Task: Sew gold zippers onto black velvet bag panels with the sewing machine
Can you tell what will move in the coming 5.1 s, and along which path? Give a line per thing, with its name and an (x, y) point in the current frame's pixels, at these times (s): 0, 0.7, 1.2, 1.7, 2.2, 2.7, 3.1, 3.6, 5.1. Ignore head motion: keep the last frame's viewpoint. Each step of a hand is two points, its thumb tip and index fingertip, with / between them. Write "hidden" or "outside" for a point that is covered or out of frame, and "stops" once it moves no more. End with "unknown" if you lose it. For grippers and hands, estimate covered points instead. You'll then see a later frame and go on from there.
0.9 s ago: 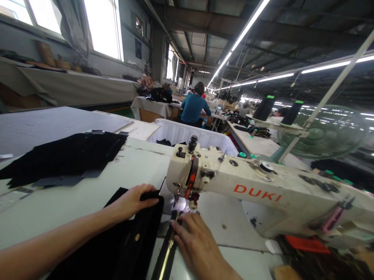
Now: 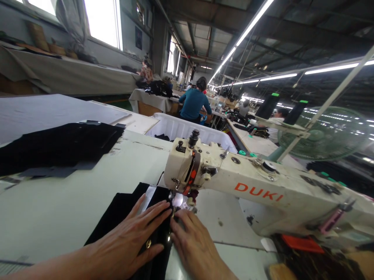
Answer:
black velvet panel with white label: (127, 226) (129, 217) (131, 208) (131, 208) (133, 207) (114, 242) (118, 233) (109, 244) (120, 239)
gold zipper with black tape: (168, 247) (168, 241) (168, 235) (168, 235) (168, 233) (163, 260) (178, 258) (166, 263) (165, 260)
left hand: (160, 245)/(173, 211) (152, 243)/(172, 213) (155, 232)/(174, 205) (156, 230)/(174, 204) (157, 227)/(176, 203) outside/(159, 269) (133, 251)/(142, 244) outside/(148, 262) outside
right hand: (173, 234)/(167, 221) (178, 226)/(170, 210) (179, 220)/(173, 203) (180, 218)/(174, 202) (181, 218)/(175, 202) outside/(157, 272) (198, 276)/(183, 269) outside outside

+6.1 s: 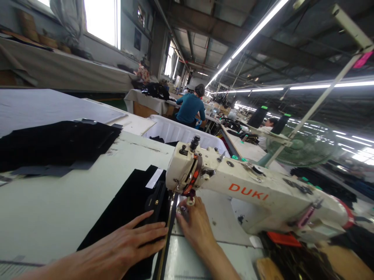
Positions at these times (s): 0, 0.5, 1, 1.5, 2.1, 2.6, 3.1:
black velvet panel with white label: (131, 210) (134, 205) (136, 201) (128, 211) (133, 205) (141, 189) (141, 185)
gold zipper with black tape: (168, 233) (171, 219) (170, 215) (165, 230) (166, 233) (170, 213) (172, 206)
right hand: (183, 213)/(180, 204) (183, 210)/(178, 205) (184, 203)/(182, 201) (181, 195)/(183, 195) (178, 219)/(171, 211) (182, 221)/(170, 212) (178, 225)/(165, 219)

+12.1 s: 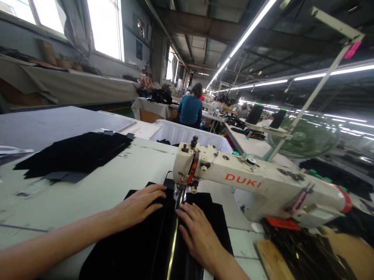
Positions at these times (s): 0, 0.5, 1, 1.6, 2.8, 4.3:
black velvet panel with white label: (210, 229) (208, 236) (211, 236) (214, 237) (208, 213) (207, 208)
gold zipper with black tape: (175, 237) (177, 239) (176, 221) (179, 225) (176, 222) (177, 214)
plain black velvet panel: (134, 237) (133, 238) (127, 241) (137, 241) (146, 215) (149, 206)
left hand: (159, 208)/(164, 205) (164, 206)/(168, 198) (158, 201)/(156, 203) (172, 195)/(173, 192) (170, 226)/(182, 202) (169, 227)/(180, 199)
right hand: (181, 226)/(175, 213) (184, 215)/(177, 204) (159, 239)/(162, 229) (170, 239)/(169, 239) (182, 211)/(178, 197) (182, 215)/(179, 204)

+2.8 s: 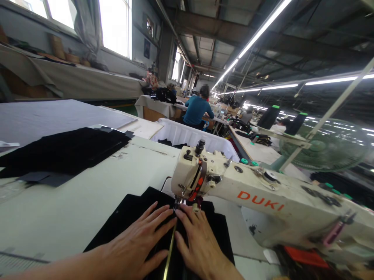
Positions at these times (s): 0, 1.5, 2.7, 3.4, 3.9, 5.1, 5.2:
black velvet panel with white label: (212, 237) (211, 231) (212, 234) (212, 267) outside (205, 277) (210, 278)
gold zipper with black tape: (171, 245) (173, 235) (173, 240) (172, 254) (168, 258) (169, 250) (170, 249)
plain black velvet panel: (134, 233) (139, 222) (138, 223) (128, 246) (120, 252) stops
left hand: (163, 249)/(180, 219) (162, 249)/(178, 215) (167, 237)/(180, 210) outside/(174, 232) outside/(159, 279) outside outside
right hand: (180, 230)/(176, 210) (179, 236)/(177, 220) (183, 227)/(176, 212) (181, 247)/(178, 224) outside outside outside

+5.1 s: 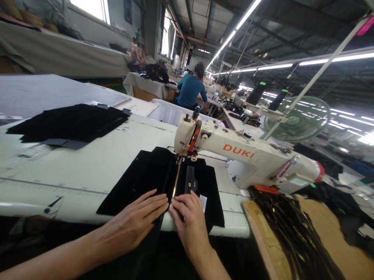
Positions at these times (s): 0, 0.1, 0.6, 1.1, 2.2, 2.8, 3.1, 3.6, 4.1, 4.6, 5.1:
black velvet panel with white label: (200, 193) (203, 193) (203, 191) (202, 180) (201, 168) (202, 168) (202, 168) (201, 163) stops
gold zipper with black tape: (175, 185) (176, 184) (176, 183) (177, 177) (179, 164) (179, 165) (179, 166) (179, 162) stops
plain black velvet panel: (140, 185) (141, 184) (140, 183) (147, 173) (157, 153) (156, 152) (155, 152) (156, 152) (156, 150) stops
left hand: (148, 216)/(174, 205) (147, 216)/(172, 204) (152, 220)/(172, 208) (156, 201)/(171, 191) (165, 174)/(179, 168) (169, 177)/(179, 169) (169, 176)/(179, 170) (166, 175)/(179, 170) (167, 171)/(179, 169) (167, 167)/(178, 168) (164, 170)/(179, 167)
right hand: (174, 208)/(170, 202) (173, 207)/(168, 204) (173, 207)/(169, 209) (174, 189)/(173, 193) (180, 173)/(178, 167) (183, 172)/(182, 164) (184, 166)/(183, 163) (186, 170)/(181, 165) (181, 169)/(177, 167) (180, 168)/(179, 170) (181, 166)/(178, 164)

